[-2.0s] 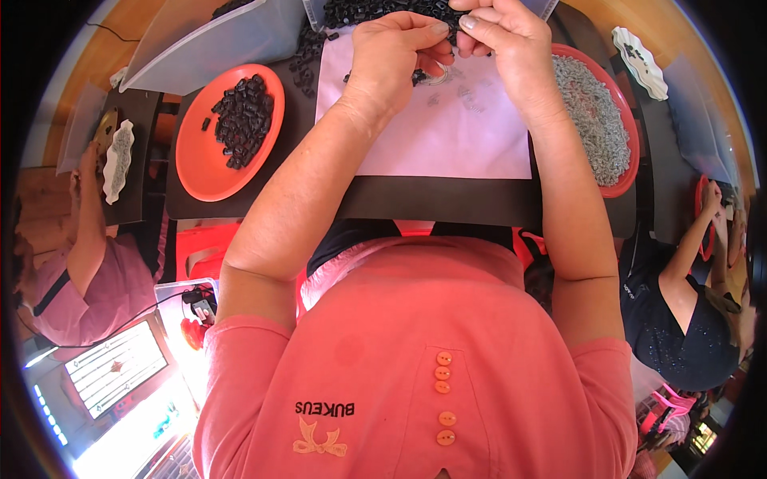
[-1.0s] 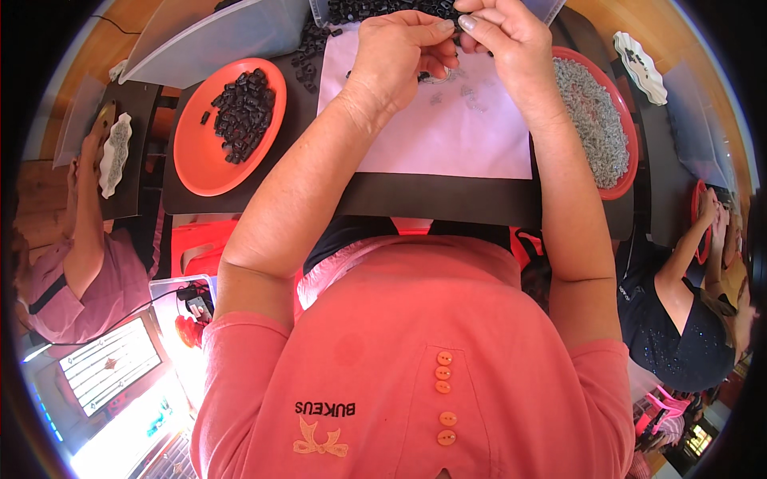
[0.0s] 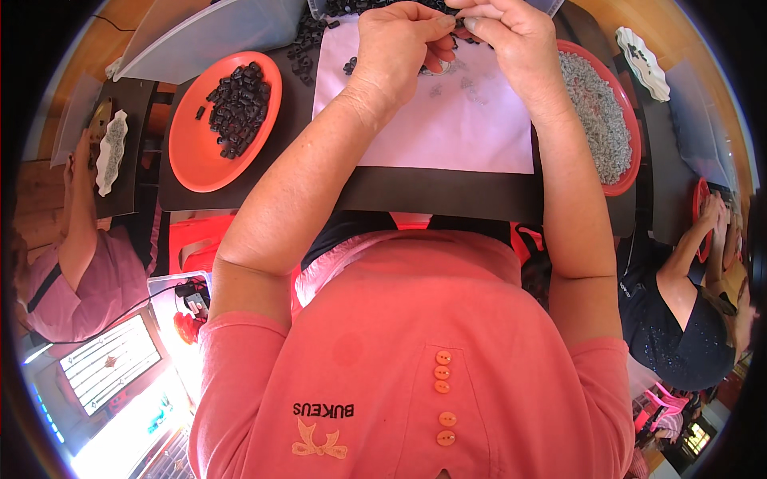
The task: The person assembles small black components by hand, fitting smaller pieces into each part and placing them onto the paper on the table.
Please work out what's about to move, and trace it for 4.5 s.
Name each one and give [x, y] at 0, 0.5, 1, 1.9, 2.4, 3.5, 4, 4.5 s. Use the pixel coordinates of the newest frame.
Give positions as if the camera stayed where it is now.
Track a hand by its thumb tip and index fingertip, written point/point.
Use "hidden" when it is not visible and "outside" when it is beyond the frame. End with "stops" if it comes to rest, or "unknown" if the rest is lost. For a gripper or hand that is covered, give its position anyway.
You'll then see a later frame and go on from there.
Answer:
right hand: [468, 18]/[456, 6] [466, 18]/[460, 11] [470, 20]/[460, 11] [477, 21]/[463, 10] [471, 25]/[456, 12] [463, 29]/[446, 5] [445, 33]/[427, 12] [473, 22]/outside

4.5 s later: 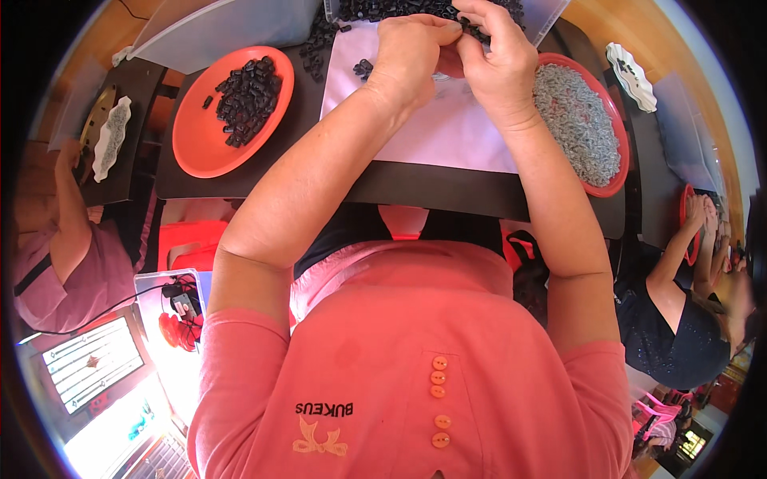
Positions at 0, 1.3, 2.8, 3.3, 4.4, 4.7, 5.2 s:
small black plastic component: [464, 24] [249, 40] hidden hidden hidden hidden hidden
small black plastic component: hidden hidden [441, 38] [443, 40] [369, 66] hidden hidden
left hand: [455, 24]/[460, 31] [244, 38]/[242, 37] [447, 46]/[442, 41] [427, 41]/[432, 52] [367, 89]/[363, 79] [406, 46]/[396, 37] [420, 16]/[433, 31]
right hand: [478, 33]/[467, 2] [481, 2]/outside [445, 34]/[438, 31] [452, 33]/[448, 15] [464, 34]/[463, 21] [466, 33]/[467, 23] [453, 35]/[454, 21]

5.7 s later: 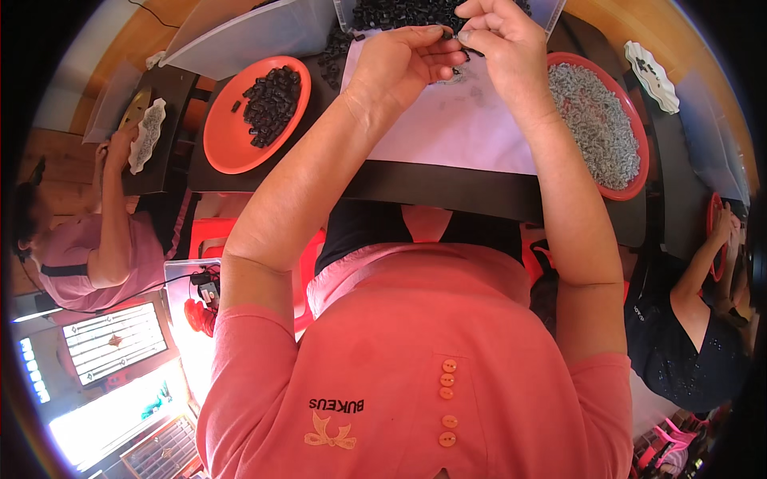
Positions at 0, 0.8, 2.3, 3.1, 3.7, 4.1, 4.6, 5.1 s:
small black plastic component: [447, 32] [454, 51] hidden hidden hidden [427, 29] [405, 21] [412, 25]
tiny grey metal insert: [458, 37] [460, 43] hidden hidden hidden [433, 42] hidden hidden
left hand: [432, 28]/[450, 34] [444, 34]/[444, 42] [443, 24]/[452, 32] [388, 8]/[393, 18] [393, 12]/[399, 23] [418, 22]/[430, 30] [390, 17]/[397, 25] [405, 19]/[410, 26]
right hand: [464, 33]/[464, 19] [467, 39]/[464, 22] [451, 32]/[453, 21] [413, 85]/[409, 78] [426, 64]/[420, 58] [435, 44]/[430, 38] [441, 70]/[438, 65] [442, 67]/[441, 62]

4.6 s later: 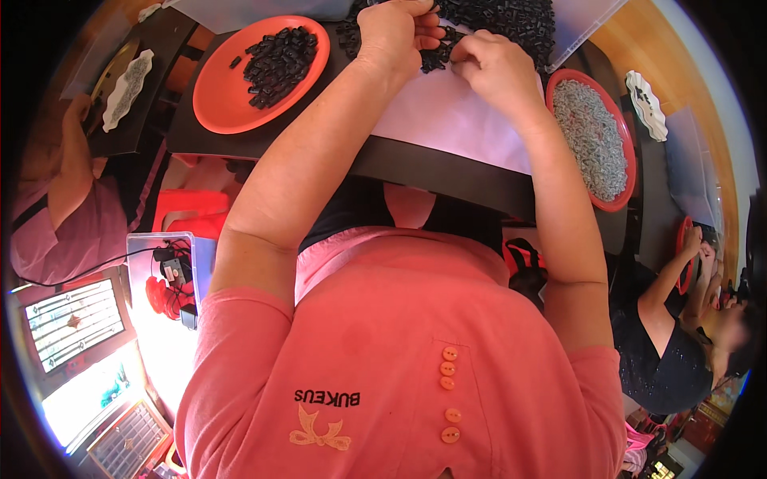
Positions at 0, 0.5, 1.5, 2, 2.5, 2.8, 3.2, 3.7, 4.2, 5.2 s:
small black plastic component: [435, 8] [442, 13] [454, 13] [465, 23] [477, 30] [479, 31] [480, 35] stops
left hand: [421, 0]/[427, 10] [437, 6]/[439, 14] [444, 9]/[450, 14] [449, 13]/[457, 25] [466, 25]/[475, 30] [465, 25]/[473, 29] [467, 29]/[475, 38] [476, 37]/[480, 45] [471, 37]/[476, 45] [468, 38]/[470, 43]
right hand: [459, 62]/[457, 57] [459, 60]/[458, 55] [430, 57]/[425, 50] [487, 26]/[484, 19] [483, 27]/[482, 18] [485, 30]/[482, 23] [485, 36]/[480, 28] [486, 38]/[483, 30] [487, 42]/[479, 30] [490, 45]/[481, 31]

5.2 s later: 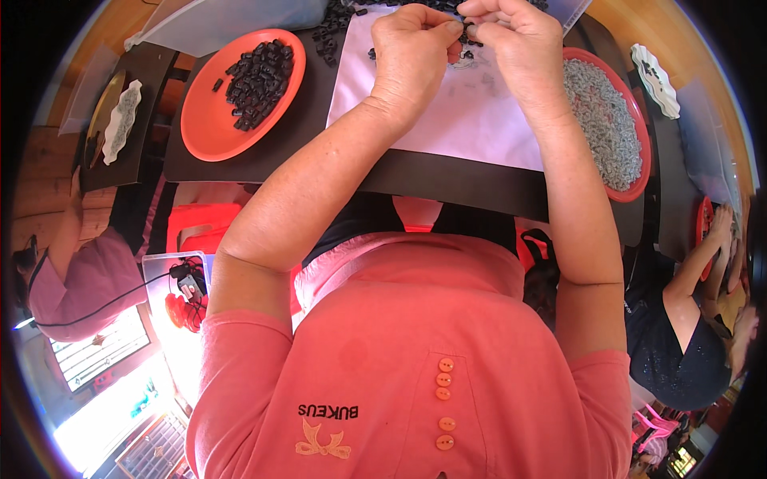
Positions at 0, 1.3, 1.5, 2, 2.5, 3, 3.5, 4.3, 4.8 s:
left hand: [451, 25]/[455, 30] [454, 25]/[457, 33] [453, 26]/[455, 33] [453, 31]/[449, 34] [453, 29]/[448, 37] [467, 29]/[469, 33] [463, 31]/[463, 41] [437, 29]/[445, 30] [430, 22]/[438, 23]
right hand: [475, 30]/[463, 16] [476, 20]/[469, 8] [479, 21]/[485, 12] [470, 30]/[459, 23] [467, 26]/[459, 21] [498, 28]/[486, 13] [464, 35]/[453, 27] [427, 38]/[428, 26] [429, 37]/[429, 21]

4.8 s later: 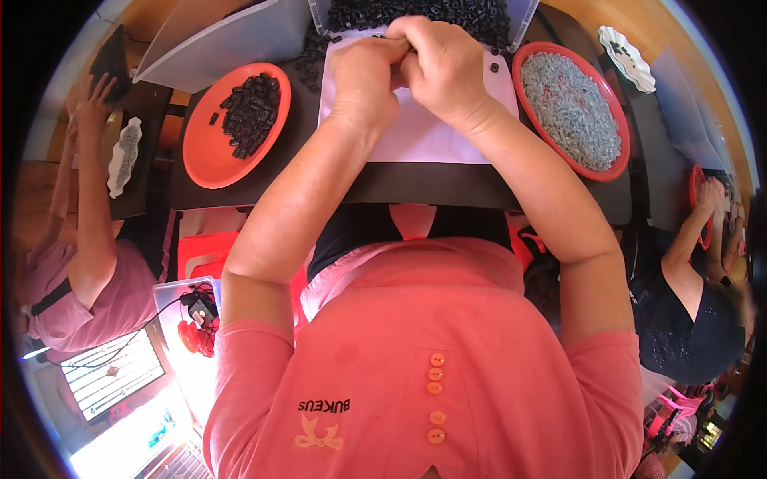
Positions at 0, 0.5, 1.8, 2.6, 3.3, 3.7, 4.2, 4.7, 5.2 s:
small black plastic component: hidden hidden [460, 56] [399, 91] [400, 90] hidden hidden hidden [426, 77]
tiny grey metal insert: hidden hidden [460, 48] [426, 54] [422, 57] [440, 66] [437, 67] [429, 66] [427, 72]
left hand: [398, 40]/[406, 39] [340, 38]/[335, 29] [460, 65]/[452, 52] [398, 96]/[396, 85] [400, 92]/[387, 86] [414, 101]/[412, 91] [421, 107]/[423, 95] [398, 104]/[404, 91] [425, 86]/[421, 80]
right hand: [398, 55]/[395, 40] outside [470, 45]/[462, 31] [427, 49]/[429, 41] [424, 54]/[425, 46] [448, 62]/[442, 52] [443, 62]/[438, 53] [436, 57]/[430, 50] [433, 65]/[427, 55]

